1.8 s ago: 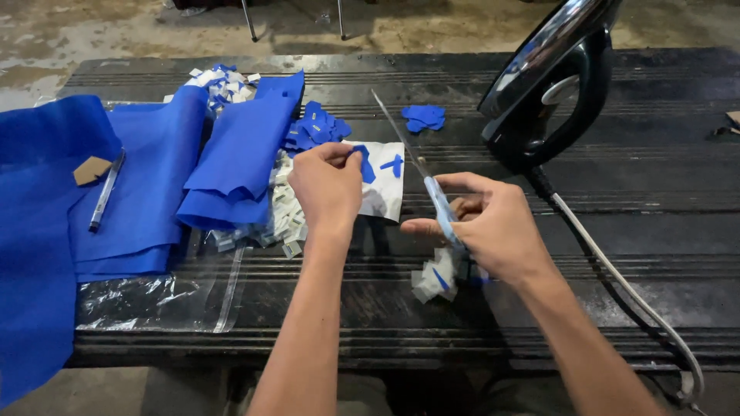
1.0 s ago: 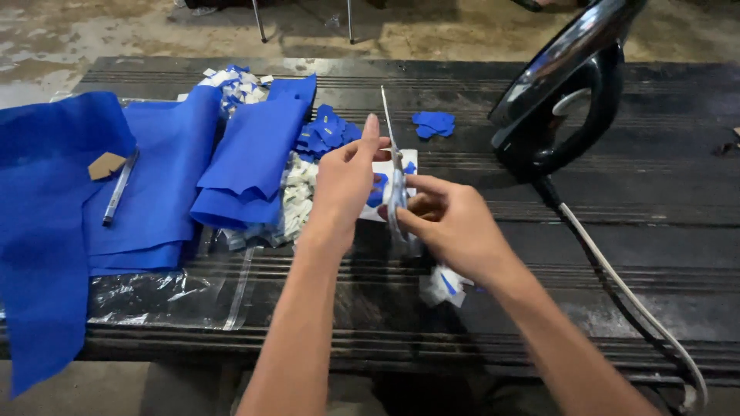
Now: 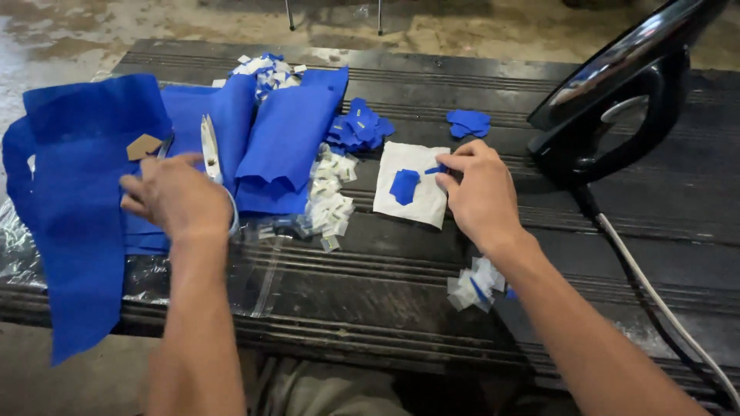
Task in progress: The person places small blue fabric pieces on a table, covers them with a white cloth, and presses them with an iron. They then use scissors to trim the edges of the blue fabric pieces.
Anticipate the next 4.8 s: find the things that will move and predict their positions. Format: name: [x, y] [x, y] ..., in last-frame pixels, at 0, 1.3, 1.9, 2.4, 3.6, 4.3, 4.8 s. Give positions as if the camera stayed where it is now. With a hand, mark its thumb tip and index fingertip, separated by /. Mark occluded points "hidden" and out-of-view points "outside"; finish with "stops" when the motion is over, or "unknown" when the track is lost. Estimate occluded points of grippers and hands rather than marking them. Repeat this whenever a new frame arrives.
small blue fabric patch: [405, 186] [421, 174] [450, 174] [471, 181] [484, 182] stops
L-shaped blue fabric scrap: [437, 170] [483, 293] [496, 317] stops
left hand: [193, 188]/[207, 162] [424, 175]/[427, 150] [447, 177]/[443, 137] [460, 178]/[448, 123] [445, 174]/[442, 170] [447, 173]/[437, 167] [438, 165]/[437, 160]
right hand: [439, 176]/[438, 161] [489, 296]/[479, 293] [480, 183]/[481, 138] [481, 183]/[483, 182] [485, 180]/[478, 173] [468, 191]/[472, 174] [472, 187]/[473, 173]

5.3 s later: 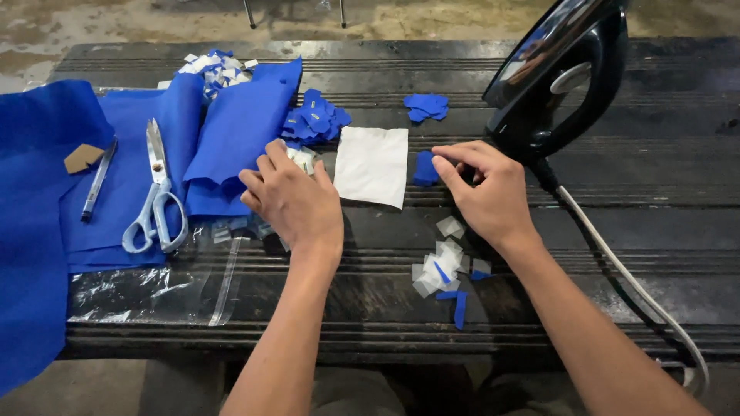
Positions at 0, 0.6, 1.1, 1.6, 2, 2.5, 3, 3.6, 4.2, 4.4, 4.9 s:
small translucent label: hidden hidden [341, 140] [432, 152] [427, 156] [408, 155] [425, 156] [435, 153] [424, 166] stops
left hand: [319, 170]/[287, 153] [311, 170]/[285, 150] [345, 149]/[326, 107] [432, 163]/[418, 120] [422, 155]/[403, 114] [401, 154]/[381, 129] [422, 163]/[398, 130] [407, 162]/[398, 132] [414, 175]/[401, 139] stops
right hand: [434, 159]/[432, 151] [438, 157]/[434, 153] [439, 152]/[434, 145] [440, 153]/[435, 155] [443, 150]/[439, 154] [444, 227]/[431, 175] [413, 185]/[426, 165] [439, 166]/[435, 147] [427, 174]/[425, 155] stops

